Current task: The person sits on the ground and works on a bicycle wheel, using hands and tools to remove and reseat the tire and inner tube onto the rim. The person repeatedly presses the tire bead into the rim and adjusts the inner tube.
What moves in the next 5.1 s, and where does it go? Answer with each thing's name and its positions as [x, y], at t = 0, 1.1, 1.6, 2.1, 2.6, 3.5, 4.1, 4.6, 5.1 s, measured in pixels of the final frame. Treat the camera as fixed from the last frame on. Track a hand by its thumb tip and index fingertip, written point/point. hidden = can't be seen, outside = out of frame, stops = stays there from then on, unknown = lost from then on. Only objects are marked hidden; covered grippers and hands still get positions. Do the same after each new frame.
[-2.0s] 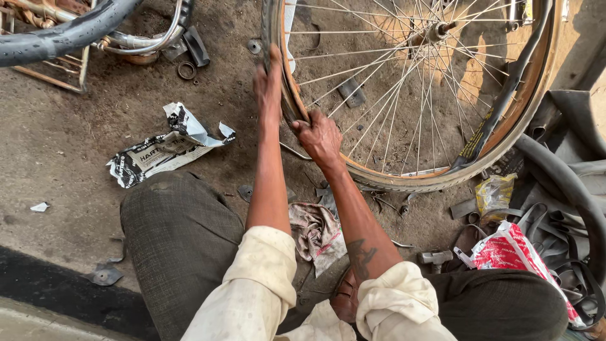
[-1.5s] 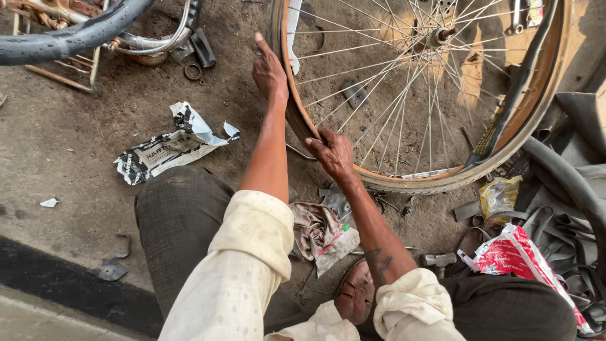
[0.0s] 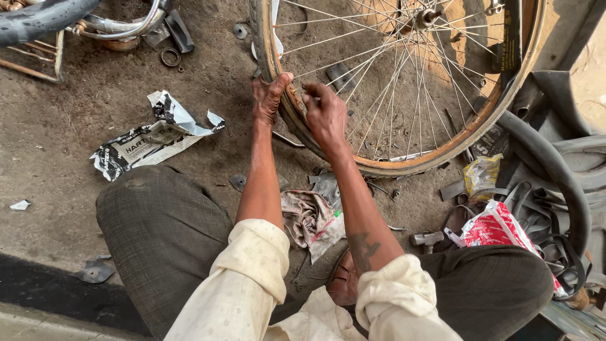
bicycle wheel with tire: [407, 28] [389, 24] [385, 18] [385, 31] [382, 52] [373, 43] [383, 31] [376, 37] [375, 39]
left hand: [292, 69]/[291, 70] [278, 45]/[283, 56] [281, 59]/[286, 67] [268, 37]/[234, 21] [346, 147]/[347, 144] [394, 160]/[380, 157] [391, 162]/[378, 157] [384, 164]/[372, 157] [376, 158]/[374, 158]
right hand: [306, 95]/[307, 91] [295, 90]/[295, 74] [291, 93]/[292, 83] [299, 110]/[303, 91] [362, 165]/[367, 154] [399, 163]/[394, 166] [399, 166]/[389, 165] [390, 167]/[383, 165] [386, 167]/[377, 167]

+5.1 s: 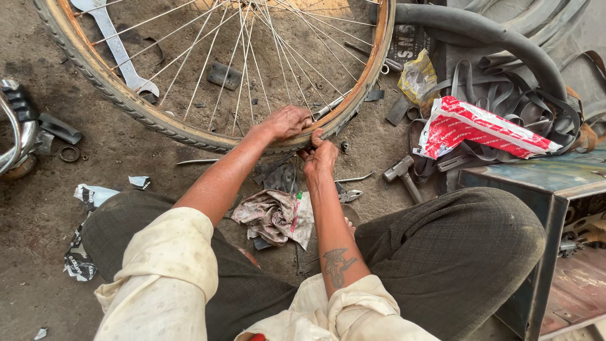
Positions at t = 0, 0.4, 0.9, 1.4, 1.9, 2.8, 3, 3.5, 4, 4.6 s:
bicycle wheel with tire: [229, 19] [232, 24] [233, 27] [233, 27] [234, 25] [235, 30] [236, 27] [233, 23] [234, 22] [235, 30]
left hand: [306, 122]/[305, 123] [309, 123]/[304, 123] [309, 126]/[306, 122] [304, 125]/[298, 123] [303, 127]/[294, 127] [303, 125]/[296, 128] [300, 126]/[294, 129] [304, 129]/[298, 129] [308, 127]/[300, 129] [302, 128]/[304, 116]

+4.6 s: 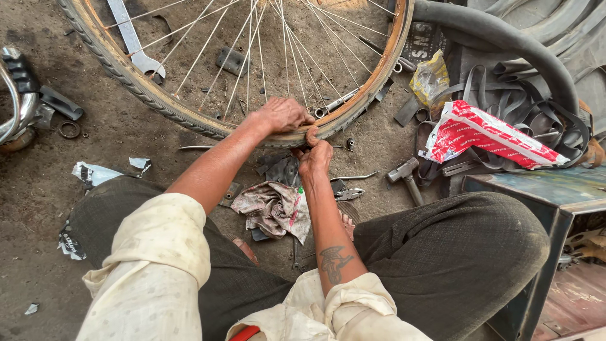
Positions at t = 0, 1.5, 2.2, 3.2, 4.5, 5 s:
bicycle wheel with tire: [246, 15] [249, 20] [247, 14] [247, 16] [256, 23] [224, 8]
left hand: [308, 121]/[310, 110] [310, 123]/[300, 120] [313, 122]/[300, 117] [320, 120]/[295, 118] [164, 44]/[136, 39] [150, 53]/[148, 73]
right hand: [312, 124]/[310, 124] [312, 125]/[309, 123] [316, 122]/[307, 123] [314, 122]/[304, 123] [281, 128]/[268, 133] [238, 134]/[238, 133]

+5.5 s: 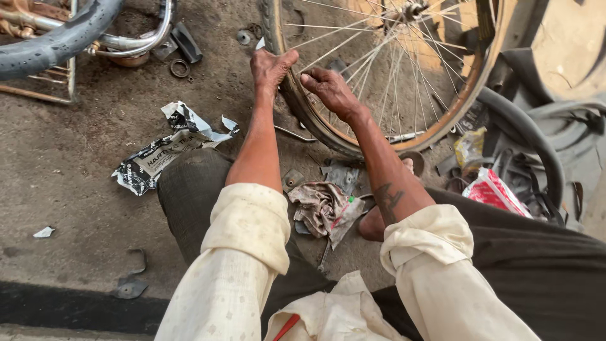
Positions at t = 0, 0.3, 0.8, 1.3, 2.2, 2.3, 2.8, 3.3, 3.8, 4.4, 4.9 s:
bicycle wheel with tire: [396, 21] [401, 12] [404, 10] [410, 11] [406, 10] [407, 12] [407, 11] [408, 10] [404, 14] [404, 13] [399, 15]
left hand: [299, 47]/[288, 51] [300, 46]/[284, 50] [297, 48]/[291, 45] outside [287, 37]/[277, 48] [290, 43]/[286, 50] [287, 21]/[273, 42] outside [287, 23]/[273, 36] [293, 24]/[271, 29] outside/[264, 10]
right hand: [301, 78]/[303, 78] [287, 79]/[293, 79] [289, 85]/[298, 81] [289, 87]/[296, 88] [293, 84]/[301, 74] [292, 90]/[302, 76] [287, 100]/[302, 95] [289, 100]/[302, 94] [309, 106]/[316, 109] [286, 96]/[300, 97] [285, 98]/[297, 97]

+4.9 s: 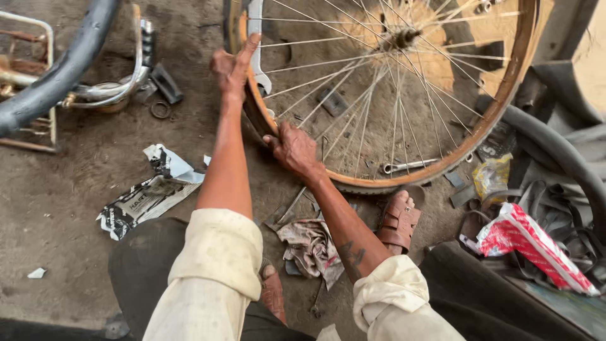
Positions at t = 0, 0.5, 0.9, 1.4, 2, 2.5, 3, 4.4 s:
bicycle wheel with tire: [390, 43] [361, 60] [373, 62] [380, 91] [394, 65] [391, 63] [394, 60] [372, 50]
black inner tube: [454, 138] [454, 138] [454, 138] [454, 138] [454, 138] [454, 138] [454, 138] [385, 152]
left hand: [261, 25]/[240, 46] [264, 109]/[259, 114] [240, 87]/[246, 88] [237, 78]/[255, 95] [211, 59]/[241, 81] [213, 30]/[225, 53] [213, 56]/[240, 76] [233, 12]/[217, 7]
right hand: [266, 138]/[282, 134] [398, 154]/[417, 146] [308, 145]/[325, 141] [328, 164]/[325, 157] [269, 139]/[270, 130] [286, 116]/[284, 104] [265, 130]/[268, 115] [381, 138]/[384, 124]

